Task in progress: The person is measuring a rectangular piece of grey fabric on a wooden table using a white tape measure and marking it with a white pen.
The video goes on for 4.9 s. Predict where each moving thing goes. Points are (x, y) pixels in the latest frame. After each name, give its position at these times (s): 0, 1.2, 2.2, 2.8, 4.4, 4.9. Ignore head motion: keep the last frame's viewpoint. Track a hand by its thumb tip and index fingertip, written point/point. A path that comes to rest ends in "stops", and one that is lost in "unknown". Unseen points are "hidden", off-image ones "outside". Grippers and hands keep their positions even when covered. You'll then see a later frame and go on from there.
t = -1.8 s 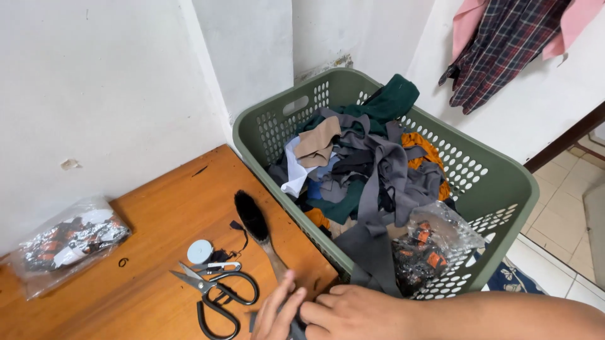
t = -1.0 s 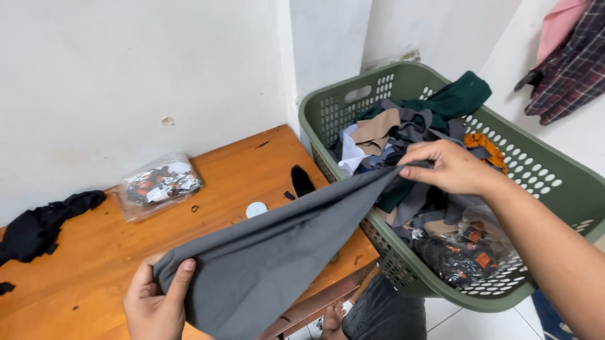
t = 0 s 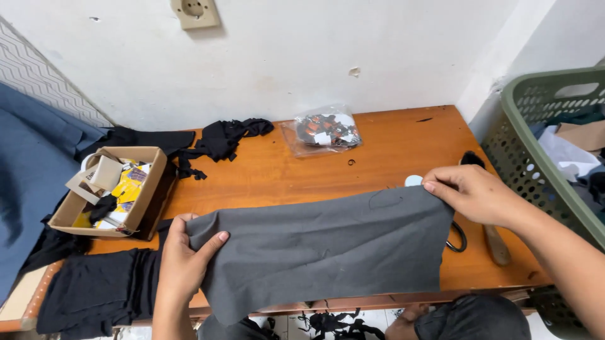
grey fabric piece: (321, 250) (289, 242) (308, 244) (305, 223) (286, 229) (286, 229)
left hand: (224, 231)/(203, 224) (295, 282)/(254, 250) (321, 302)/(279, 270) (264, 221)/(256, 195) unknown
right hand: (424, 181)/(415, 195) (332, 196)/(343, 175) (302, 248)/(290, 226) (335, 187)/(337, 167) (340, 250)/(344, 225) (340, 249)/(343, 224)

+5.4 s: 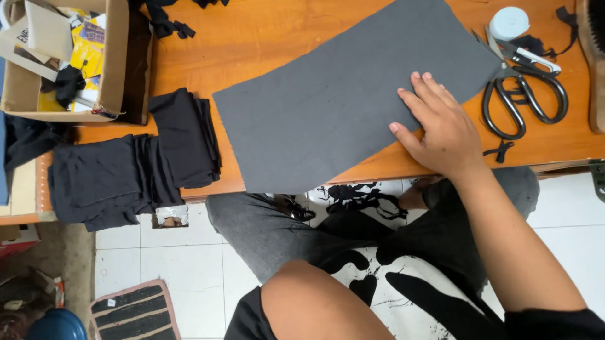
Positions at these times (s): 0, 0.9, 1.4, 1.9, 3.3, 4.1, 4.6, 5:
white retractable tape measure: (509, 24) (509, 24) (509, 24) (509, 24) (395, 206) (382, 229) (405, 190) (437, 143)
right hand: (392, 131)/(401, 96) (391, 132)/(401, 100) (395, 130)/(403, 99) (436, 129)/(440, 112) (407, 212)/(397, 190) (384, 239)/(383, 214) (449, 236)/(451, 222) (493, 229)/(503, 182)

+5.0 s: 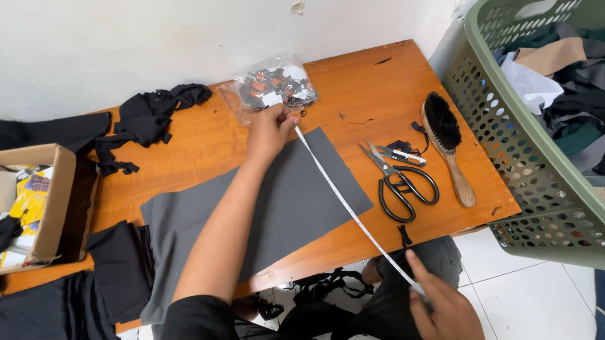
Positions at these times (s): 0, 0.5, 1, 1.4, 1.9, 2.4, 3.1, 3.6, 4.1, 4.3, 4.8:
white retractable tape measure: (359, 221) (360, 186) (362, 195) (358, 194) (354, 193) (358, 192) (359, 188) (356, 186) (346, 169) (345, 168) (346, 164)
left hand: (295, 119)/(287, 125) (308, 120)/(305, 123) (312, 124)/(313, 116) (312, 130)/(322, 130) (305, 133)/(317, 133) (317, 137)/(317, 136) (317, 134)/(320, 133) (319, 136)/(318, 130) (316, 132)/(318, 126) (316, 131)/(316, 127) (316, 126)/(319, 125)
right hand: (416, 295)/(409, 251) (419, 262)/(411, 244) (408, 271)/(410, 254) (406, 277)/(398, 254) (416, 280)/(401, 252) (419, 280)/(404, 255) (400, 268)/(406, 239) (386, 244)/(401, 245) (404, 241)/(404, 248) (405, 238)/(403, 247) (382, 239)/(396, 248)

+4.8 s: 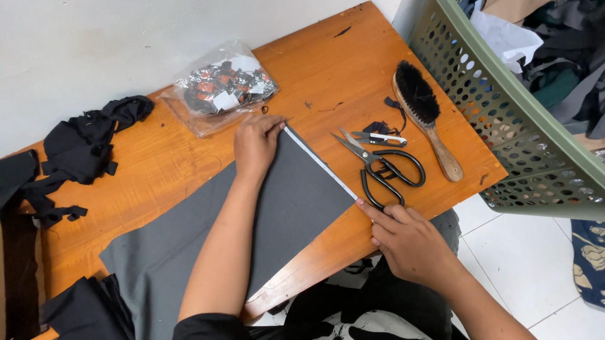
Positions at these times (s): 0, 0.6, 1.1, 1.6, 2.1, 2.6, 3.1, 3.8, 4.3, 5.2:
right hand: (375, 238)/(391, 245) (373, 232)/(387, 239) (374, 230)/(387, 237) (374, 230)/(386, 237) (374, 230)/(386, 237) (373, 230)/(387, 238) (377, 232)/(391, 243) (378, 232)/(394, 244) (380, 230)/(397, 245) (367, 226)/(384, 235)

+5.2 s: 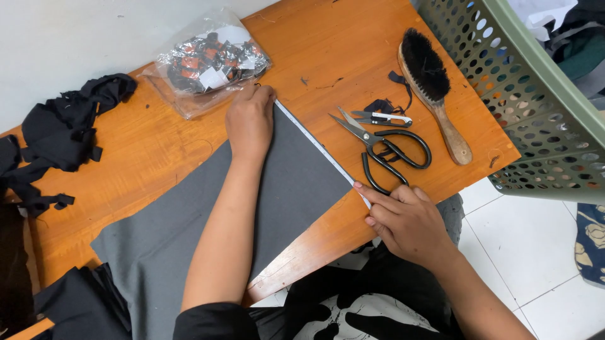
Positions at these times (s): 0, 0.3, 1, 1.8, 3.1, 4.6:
right hand: (366, 215)/(383, 223) (365, 215)/(383, 224) (371, 211)/(387, 220) (389, 208)/(372, 189) (381, 212)/(361, 191) (382, 213)/(360, 190)

